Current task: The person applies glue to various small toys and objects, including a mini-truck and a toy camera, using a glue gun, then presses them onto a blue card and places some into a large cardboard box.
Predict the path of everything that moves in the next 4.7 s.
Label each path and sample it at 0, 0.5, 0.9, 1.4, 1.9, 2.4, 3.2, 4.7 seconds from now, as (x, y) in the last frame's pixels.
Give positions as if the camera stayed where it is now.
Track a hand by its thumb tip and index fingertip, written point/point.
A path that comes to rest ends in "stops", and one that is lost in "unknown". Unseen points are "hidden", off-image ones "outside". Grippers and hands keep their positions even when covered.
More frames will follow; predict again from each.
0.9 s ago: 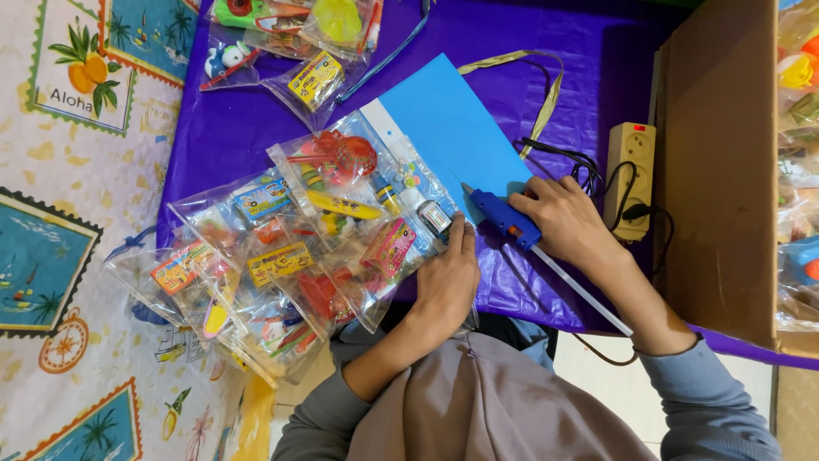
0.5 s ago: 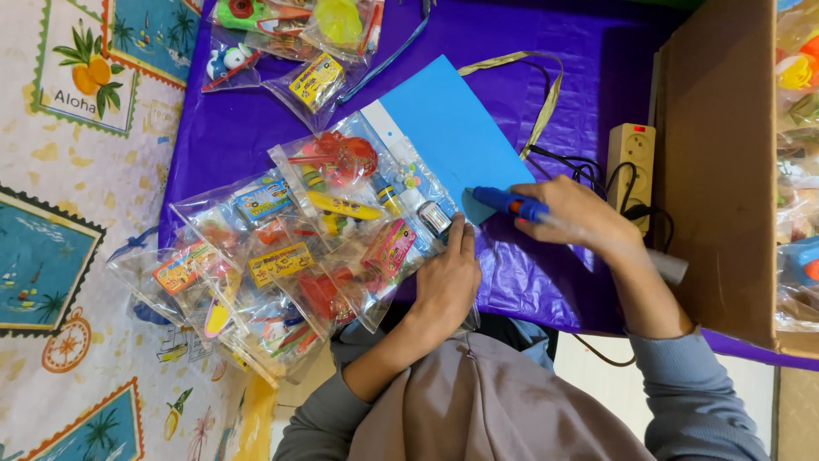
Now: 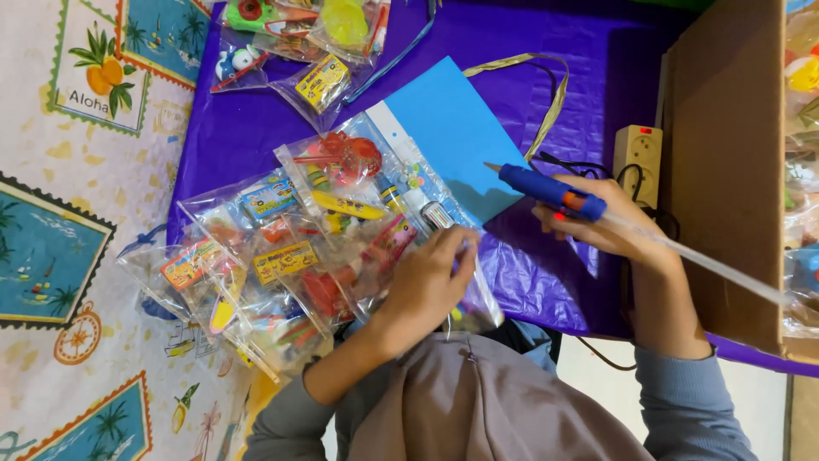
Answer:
blue hot glue gun: (550, 192) (530, 200) (531, 197) (515, 177) (495, 180) (490, 182) (492, 180) (495, 177)
small clear bag of colorful toy pieces: (471, 297) (462, 249) (469, 237) (456, 220) (455, 216) (458, 212) (460, 210) (467, 205)
left hand: (472, 253)/(476, 239) (458, 210)/(456, 193) (456, 244)/(450, 196) (439, 191)/(455, 170) (435, 190)/(450, 173) (437, 188)/(449, 173) (442, 189)/(448, 176) (470, 200)/(456, 181)
right hand: (537, 213)/(538, 211) (490, 236)/(503, 219) (494, 229)/(506, 219) (484, 210)/(495, 199) (484, 206)/(498, 198) (481, 205)/(492, 198) (484, 203)/(497, 196) (480, 201)/(496, 192)

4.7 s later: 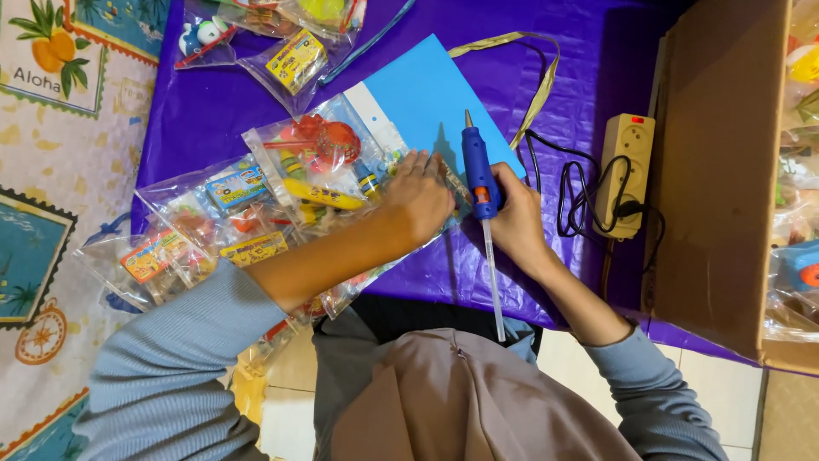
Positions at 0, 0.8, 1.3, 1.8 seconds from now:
blue hot glue gun: (479, 170) (497, 163) (559, 148) (564, 176)
left hand: (454, 193)/(440, 173) (453, 198)/(440, 176) (450, 196)/(446, 169) (471, 232)/(456, 187)
right hand: (463, 196)/(480, 187) (479, 187)/(487, 177) (524, 171)/(513, 166) (531, 187)/(517, 197)

